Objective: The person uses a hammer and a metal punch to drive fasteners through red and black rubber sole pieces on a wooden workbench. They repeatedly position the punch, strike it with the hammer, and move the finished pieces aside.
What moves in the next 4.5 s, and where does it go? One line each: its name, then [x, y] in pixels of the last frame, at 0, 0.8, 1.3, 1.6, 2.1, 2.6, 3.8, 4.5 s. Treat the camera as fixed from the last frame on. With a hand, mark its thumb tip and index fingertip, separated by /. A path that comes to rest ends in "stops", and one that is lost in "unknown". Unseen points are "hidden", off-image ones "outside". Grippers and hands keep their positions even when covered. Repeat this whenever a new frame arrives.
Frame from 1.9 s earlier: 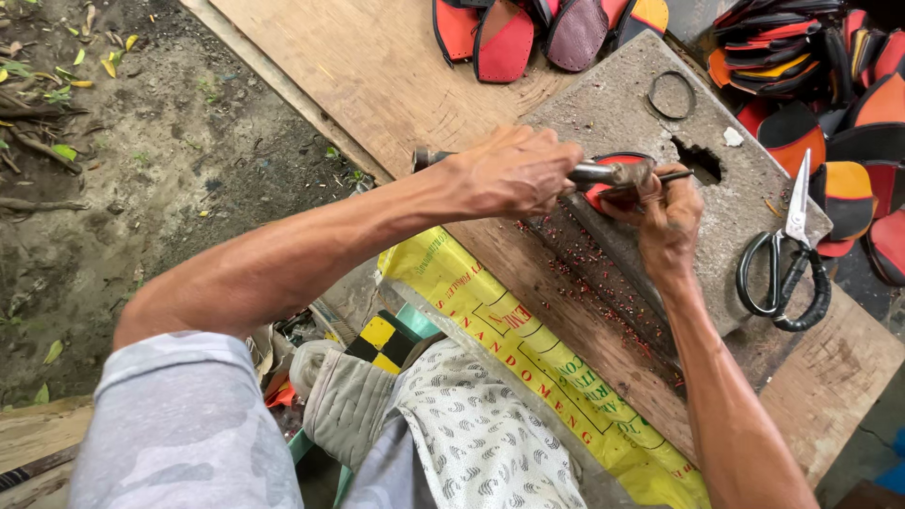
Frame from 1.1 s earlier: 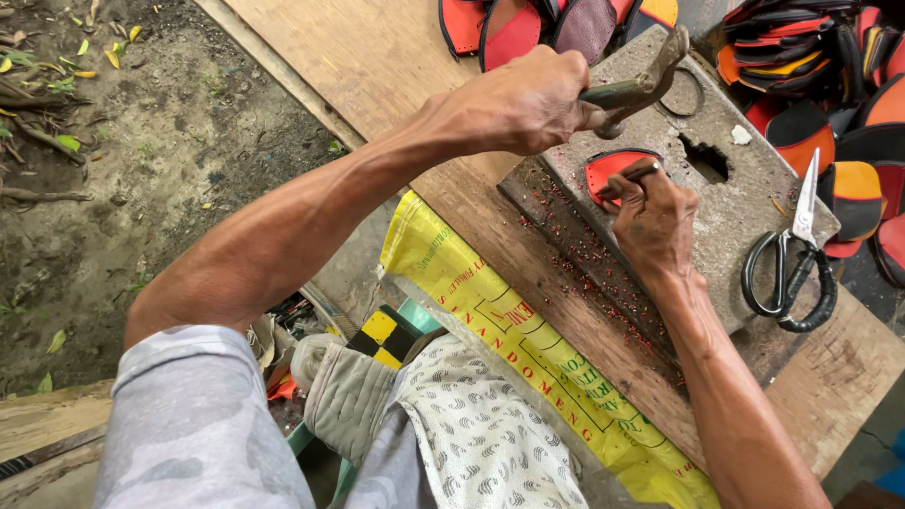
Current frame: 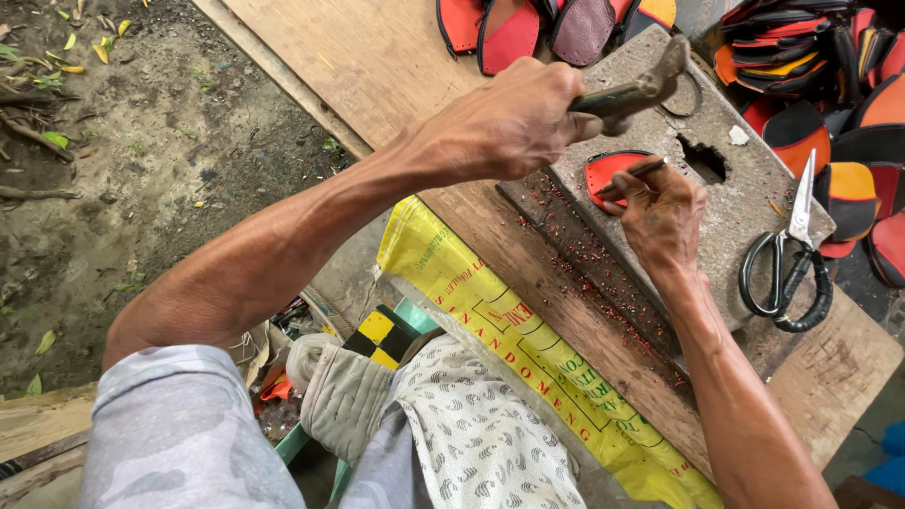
claw hammer: [608, 102] [656, 148] [654, 144] [653, 142] [579, 164] [599, 151] [649, 127] outside
metal punch: [632, 175] [629, 175] [628, 175] [641, 172] [664, 168] [642, 188] [621, 176] [638, 164]
left hand: [601, 126]/[578, 126] [653, 160]/[625, 148] [718, 69]/[722, 53] [627, 152]/[602, 151] [568, 174]/[543, 171] [583, 152]/[563, 148] [648, 137]/[608, 131] [719, 80]/[694, 67]
right hand: [618, 172]/[614, 178] [624, 178]/[614, 180] [618, 173]/[613, 187] [626, 175]/[619, 182] [652, 161]/[649, 175] [632, 179]/[635, 187] [610, 173]/[612, 179] [630, 168]/[621, 170]

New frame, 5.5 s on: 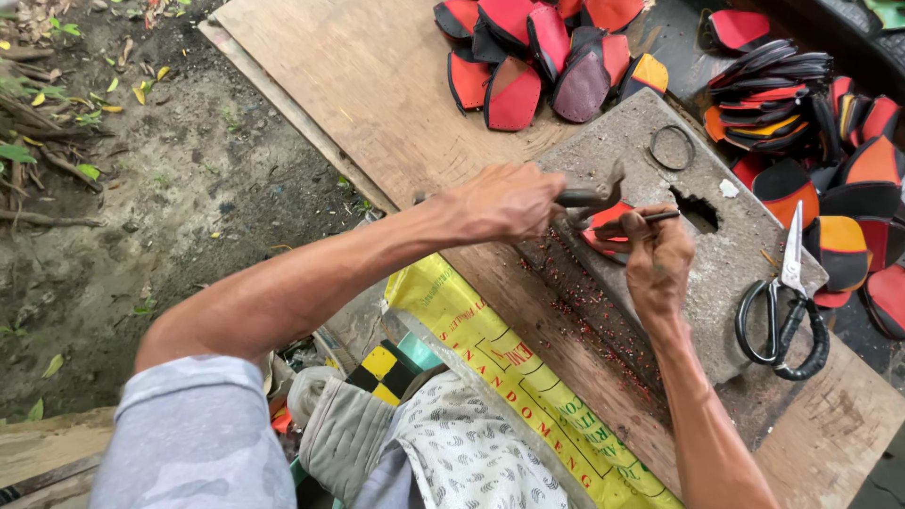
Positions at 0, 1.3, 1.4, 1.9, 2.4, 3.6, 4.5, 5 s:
claw hammer: [577, 198] [615, 172] [618, 176] [606, 73] [573, 172] [559, 156] [623, 160] [600, 174]
metal punch: [641, 221] [609, 213] [608, 216] [600, 214] [617, 212] [605, 213] [598, 212] [590, 211]
red and black sole piece: [612, 228] [596, 223] [593, 226] [590, 219] [597, 224] [588, 216] [585, 227] [581, 225]
left hand: [551, 206]/[543, 198] [608, 189]/[574, 181] [611, 193]/[578, 182] [635, 153]/[609, 139] [573, 194]/[547, 185] [550, 174]/[521, 166] [623, 175]/[593, 161] [583, 181]/[570, 169]
right hand: [627, 213]/[626, 219] [597, 209]/[597, 219] [598, 210]/[596, 216] [586, 214]/[594, 219] [601, 204]/[605, 211] [599, 208]/[597, 214] [583, 208]/[586, 220] [581, 217]/[586, 222]

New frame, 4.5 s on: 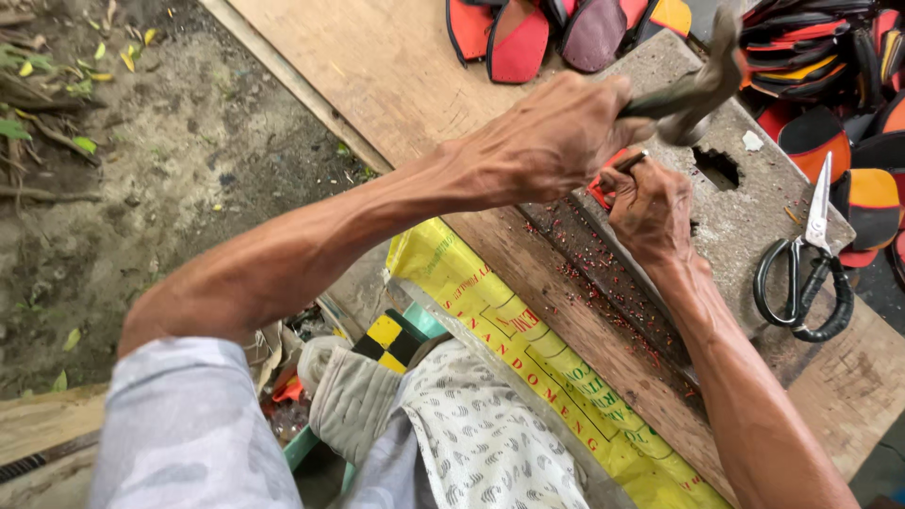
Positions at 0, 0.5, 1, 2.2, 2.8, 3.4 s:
claw hammer: [662, 102] [633, 120] [587, 159] [676, 79] [650, 106] [605, 154]
metal punch: [626, 164] [617, 163] [664, 156] [626, 169] [629, 166] [667, 179]
left hand: [661, 121]/[625, 105] [612, 129]/[597, 115] [567, 165]/[543, 158] [645, 122]/[615, 110] [640, 124]/[606, 110] [580, 150]/[569, 149]
right hand: [609, 160]/[612, 174] [606, 170]/[612, 176] [652, 149]/[646, 163] [614, 164]/[616, 175] [612, 175]/[617, 179] [650, 172]/[647, 183]

